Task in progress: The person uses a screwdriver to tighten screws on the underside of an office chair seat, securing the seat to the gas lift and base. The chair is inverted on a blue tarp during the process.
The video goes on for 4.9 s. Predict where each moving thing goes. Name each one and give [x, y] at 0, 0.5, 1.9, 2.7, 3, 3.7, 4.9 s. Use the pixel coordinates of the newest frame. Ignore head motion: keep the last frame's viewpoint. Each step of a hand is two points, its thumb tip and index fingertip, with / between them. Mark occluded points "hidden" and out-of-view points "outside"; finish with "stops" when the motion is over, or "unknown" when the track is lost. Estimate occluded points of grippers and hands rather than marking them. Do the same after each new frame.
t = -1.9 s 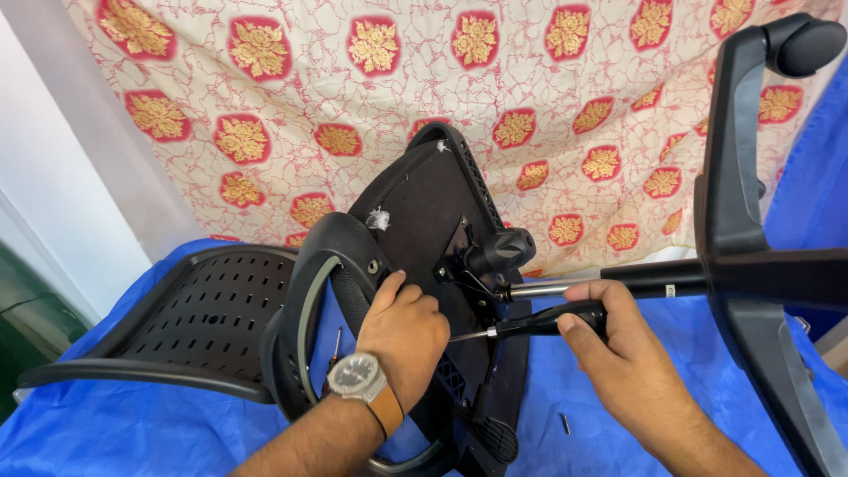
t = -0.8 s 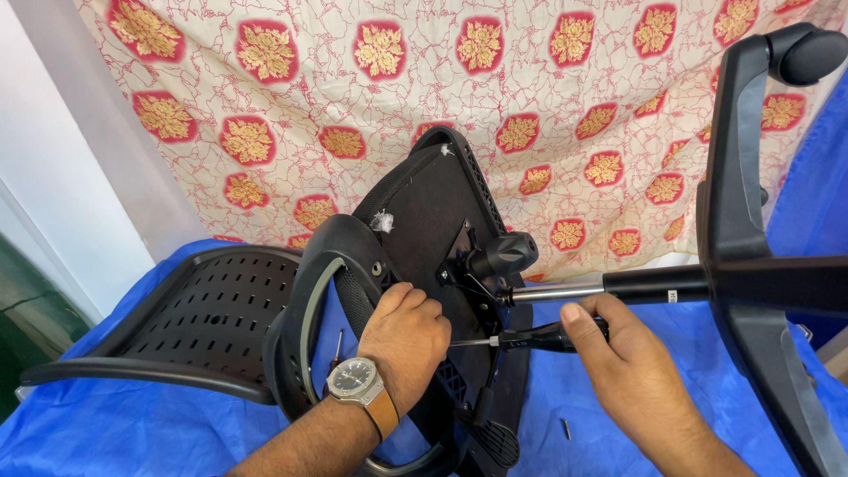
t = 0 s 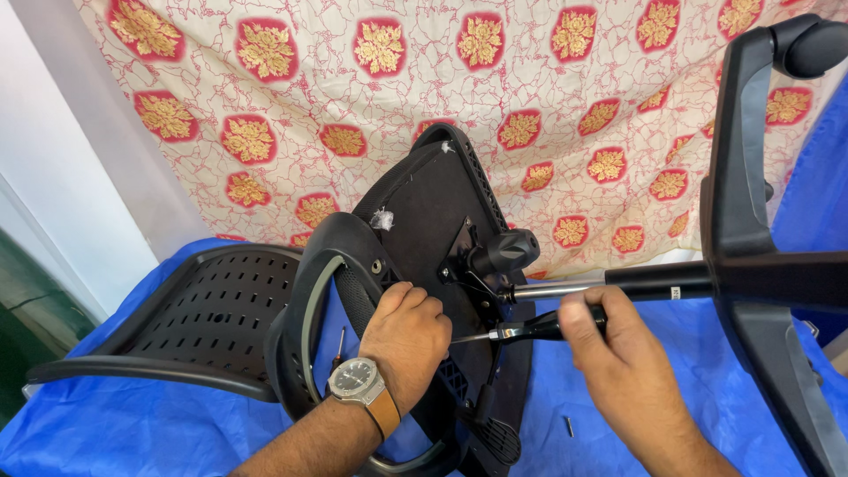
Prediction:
black-handled screwdriver: [533, 327] [534, 328] [534, 324] [538, 328] [579, 323] [557, 388] [583, 254]
brass-coloured bolt: hidden hidden hidden hidden [460, 338] [442, 321] [466, 179]
left hand: [439, 347]/[431, 343] [440, 348]/[433, 343] [442, 351]/[436, 341] [443, 352]/[437, 342] [470, 350]/[447, 340] [425, 330]/[425, 319] [442, 267]/[454, 210]
right hand: [565, 306]/[567, 314] [569, 305]/[570, 319] [568, 304]/[564, 307] [572, 310]/[568, 306] [657, 300]/[631, 302] [511, 384]/[505, 348] [478, 211]/[494, 184]

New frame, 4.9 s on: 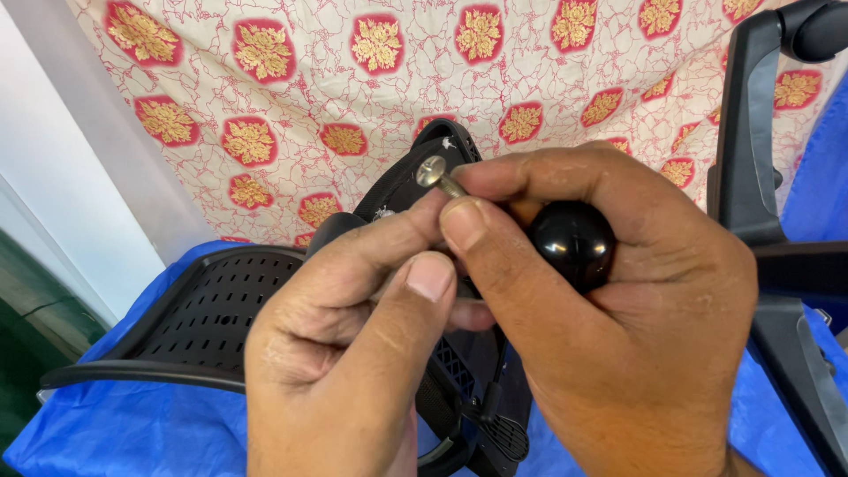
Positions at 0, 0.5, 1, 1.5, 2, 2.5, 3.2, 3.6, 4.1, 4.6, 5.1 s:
black-handled screwdriver: [570, 249] [599, 236] [603, 240] [574, 370] outside outside [515, 429] [500, 420] [514, 428] [570, 455] [573, 403]
brass-coloured bolt: [443, 180] [453, 209] [462, 203] [503, 334] [564, 419] [553, 437] [566, 424] [566, 424] [566, 424] hidden hidden
black office chair: [506, 347] [506, 347] [506, 347] [506, 347] [506, 347] [506, 347] [530, 277] [535, 285] [550, 289] [679, 296] [633, 298]
left hand: [429, 266]/[441, 210] [405, 229]/[422, 193] [410, 241]/[427, 189] [493, 342]/[499, 311] [462, 384]/[468, 379] [418, 387]/[419, 407] [438, 405]/[414, 407] [435, 416]/[410, 414] [426, 449]/[375, 424] [472, 429]/[443, 404] [415, 402]/[378, 404]
right hand: [465, 210]/[479, 183] [484, 217]/[499, 172] [496, 212]/[498, 179] [519, 360]/[517, 352] [566, 426]/[571, 433] [555, 441]/[567, 456] [488, 431]/[487, 435] [473, 423]/[470, 426] [493, 445]/[491, 436] [545, 429]/[534, 400] [583, 377]/[578, 358]

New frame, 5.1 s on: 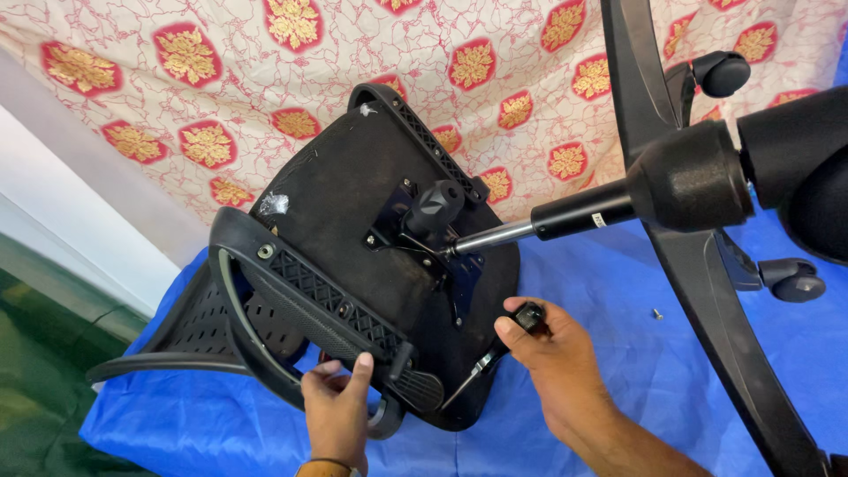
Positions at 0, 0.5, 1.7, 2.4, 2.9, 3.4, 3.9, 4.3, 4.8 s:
black-handled screwdriver: [496, 352] [483, 346] [470, 366] [474, 371] [468, 371] [467, 371] [469, 365] [464, 369] [462, 377]
left hand: [365, 366]/[339, 371] [381, 327]/[336, 333] [383, 332]/[350, 323] [383, 332]/[345, 331] [382, 332]/[346, 325] [383, 336]/[346, 331] stops
right hand: [501, 326]/[504, 308] [503, 331]/[515, 324] [483, 371]/[489, 350] [485, 373]/[504, 388] [479, 386]/[486, 372] [479, 374]/[489, 371] [483, 353]/[492, 359] [464, 380]/[471, 353] [477, 369]/[481, 399]

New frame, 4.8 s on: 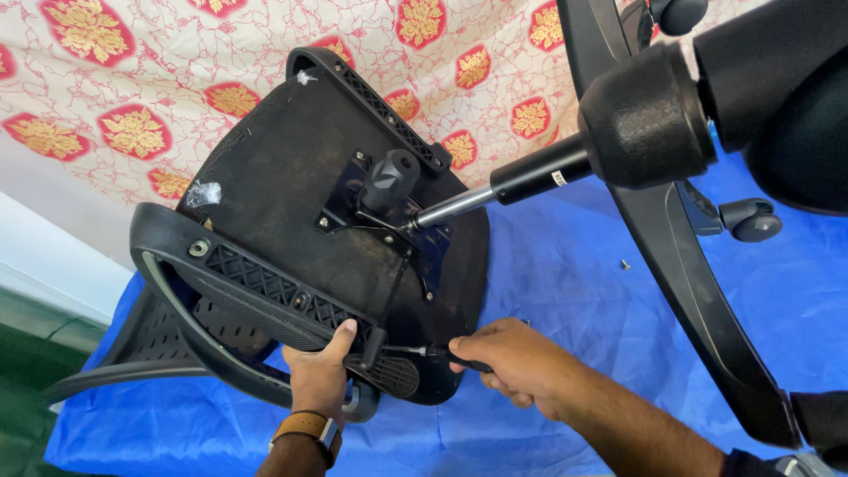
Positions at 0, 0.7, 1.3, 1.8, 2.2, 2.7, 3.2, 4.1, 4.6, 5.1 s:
black-handled screwdriver: [440, 352] [436, 343] [437, 336] [435, 343] [440, 341] [435, 336] [442, 338] [436, 337] [435, 342] [441, 346]
right hand: [454, 343]/[461, 372] [449, 366]/[444, 323] [450, 327]/[471, 310] [455, 329]/[472, 336] [463, 328]/[476, 317] [455, 330]/[467, 313] [467, 320]/[480, 314] [456, 333]/[463, 312] [451, 342]/[459, 321] [453, 329]/[469, 346]

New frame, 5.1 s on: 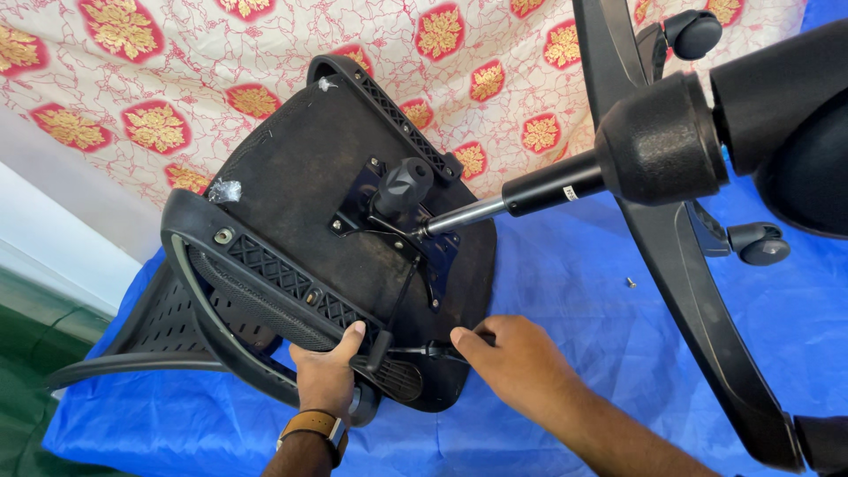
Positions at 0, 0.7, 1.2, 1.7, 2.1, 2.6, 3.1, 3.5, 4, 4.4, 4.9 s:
black-handled screwdriver: [443, 350] [448, 352] [445, 345] [450, 342] [463, 339] [449, 347] [454, 339] [451, 341] [441, 352] [442, 347] [439, 343]
right hand: [455, 333]/[470, 351] [467, 320]/[469, 341] [466, 325]/[477, 332] [477, 318]/[478, 321] [491, 303]/[494, 327] [469, 339]/[469, 314] [492, 309]/[500, 329] [469, 319]/[483, 342] [463, 364]/[449, 335] [460, 326]/[467, 303] [465, 344]/[460, 312]

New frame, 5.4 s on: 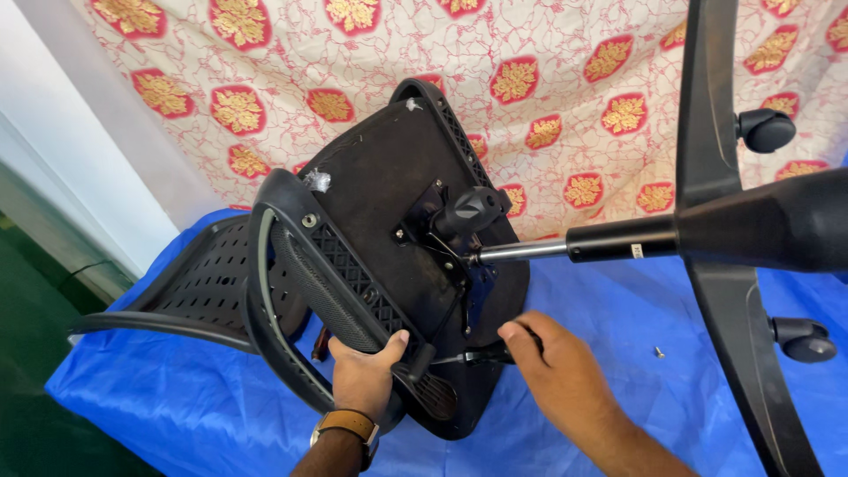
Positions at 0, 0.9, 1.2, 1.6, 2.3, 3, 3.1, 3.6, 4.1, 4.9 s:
black-handled screwdriver: [485, 354] [482, 358] [488, 355] [490, 360] [489, 371] [494, 357] [495, 358] [492, 357] [488, 344] [491, 365]
right hand: [507, 331]/[507, 332] [507, 367]/[504, 344] [513, 360]/[510, 329] [516, 369]/[509, 348] [529, 380]/[513, 345] [531, 339]/[527, 355] [533, 340]/[534, 350] [525, 347]/[515, 342] [515, 333]/[519, 322] [518, 347]/[520, 348]

